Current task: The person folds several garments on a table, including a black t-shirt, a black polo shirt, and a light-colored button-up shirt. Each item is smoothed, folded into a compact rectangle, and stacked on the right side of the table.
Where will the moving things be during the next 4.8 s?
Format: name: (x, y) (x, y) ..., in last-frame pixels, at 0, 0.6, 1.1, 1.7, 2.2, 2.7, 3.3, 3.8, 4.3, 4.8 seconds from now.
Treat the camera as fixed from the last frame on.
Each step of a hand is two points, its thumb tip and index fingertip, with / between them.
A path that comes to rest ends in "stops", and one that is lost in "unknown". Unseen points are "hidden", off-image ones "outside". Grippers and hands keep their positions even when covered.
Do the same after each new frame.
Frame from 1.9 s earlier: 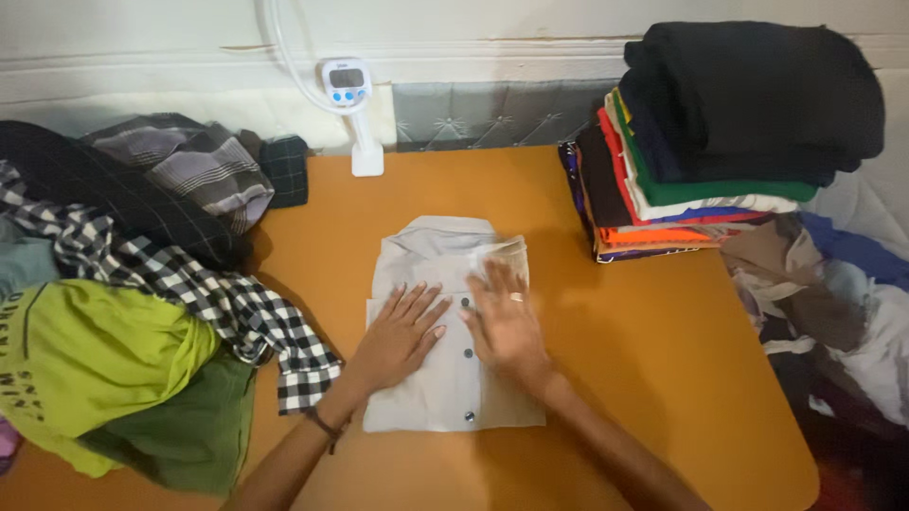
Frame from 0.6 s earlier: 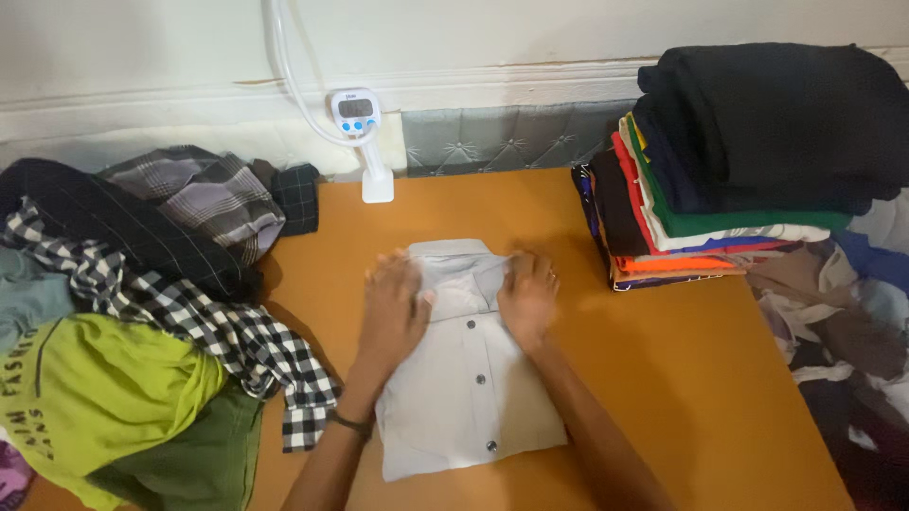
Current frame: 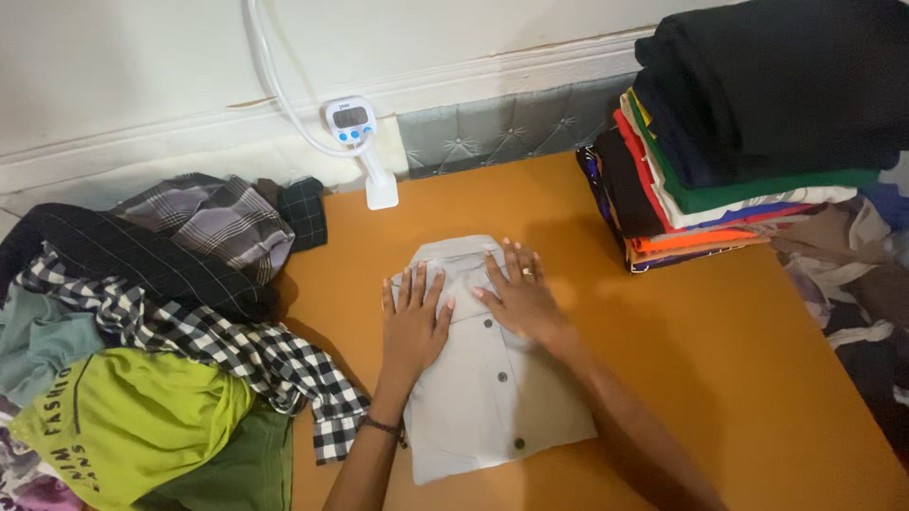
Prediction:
light grey button-up shirt: (483, 363) (477, 359) (477, 351) (478, 351) (478, 353) (478, 355) (481, 360) (469, 268) (463, 281) (456, 282)
left hand: (450, 303)/(438, 271) (450, 304)/(450, 280) (388, 284)/(375, 295) (409, 290)/(380, 299) (414, 295)/(410, 291) (386, 382)/(392, 346) (399, 427)/(424, 374) (402, 282)/(395, 300) (407, 281)/(392, 293) (393, 284)/(378, 277)
right hand: (477, 290)/(488, 252) (471, 299)/(473, 266) (522, 255)/(533, 249) (527, 259)/(532, 252) (523, 263)/(537, 247) (572, 339)/(562, 300) (562, 378)/(536, 352) (535, 271)/(534, 275) (526, 255)/(537, 256) (531, 257)/(540, 240)

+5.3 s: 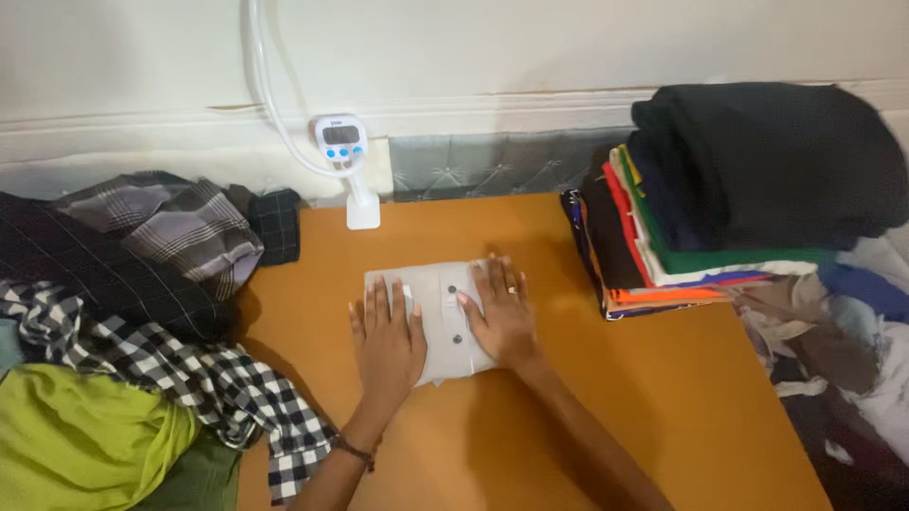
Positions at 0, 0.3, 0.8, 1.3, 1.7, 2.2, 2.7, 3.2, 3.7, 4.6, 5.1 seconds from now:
light grey button-up shirt: (440, 321) (439, 311) (440, 299) (461, 366) (454, 385) (447, 368) (437, 378) (434, 374) (434, 373) (434, 367) (431, 362)
left hand: (417, 310)/(395, 280) (417, 293)/(394, 264) (393, 298)/(364, 290) (550, 472)/(538, 447) (430, 405)/(439, 384) (373, 320)/(370, 318) (431, 342)/(427, 314) (451, 351)/(447, 310) (452, 349)/(436, 307) (351, 316)/(346, 332) (350, 327)/(338, 321)
right hand: (464, 299)/(478, 263) (461, 288)/(476, 255) (484, 299)/(512, 273) (457, 298)/(440, 274) (466, 349)/(472, 315) (509, 293)/(511, 290) (479, 309)/(494, 284) (448, 335)/(460, 301) (453, 336)/(474, 297) (498, 288)/(504, 299) (501, 281)/(502, 295)

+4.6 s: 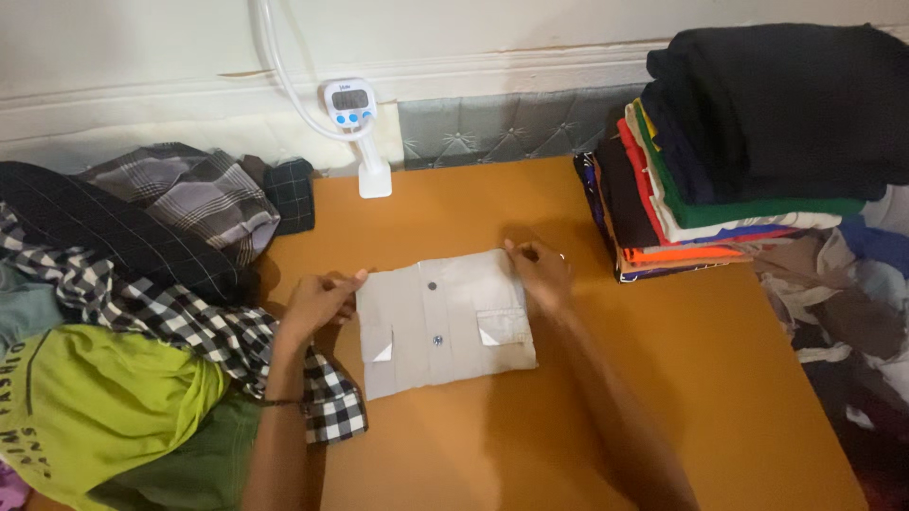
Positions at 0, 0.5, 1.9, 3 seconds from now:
left hand: (362, 273)/(358, 289) (362, 284)/(350, 280) (367, 286)/(355, 266) (437, 290)/(425, 252)
right hand: (508, 245)/(514, 258) (511, 239)/(511, 253) (513, 247)/(508, 240) (445, 285)/(460, 245)

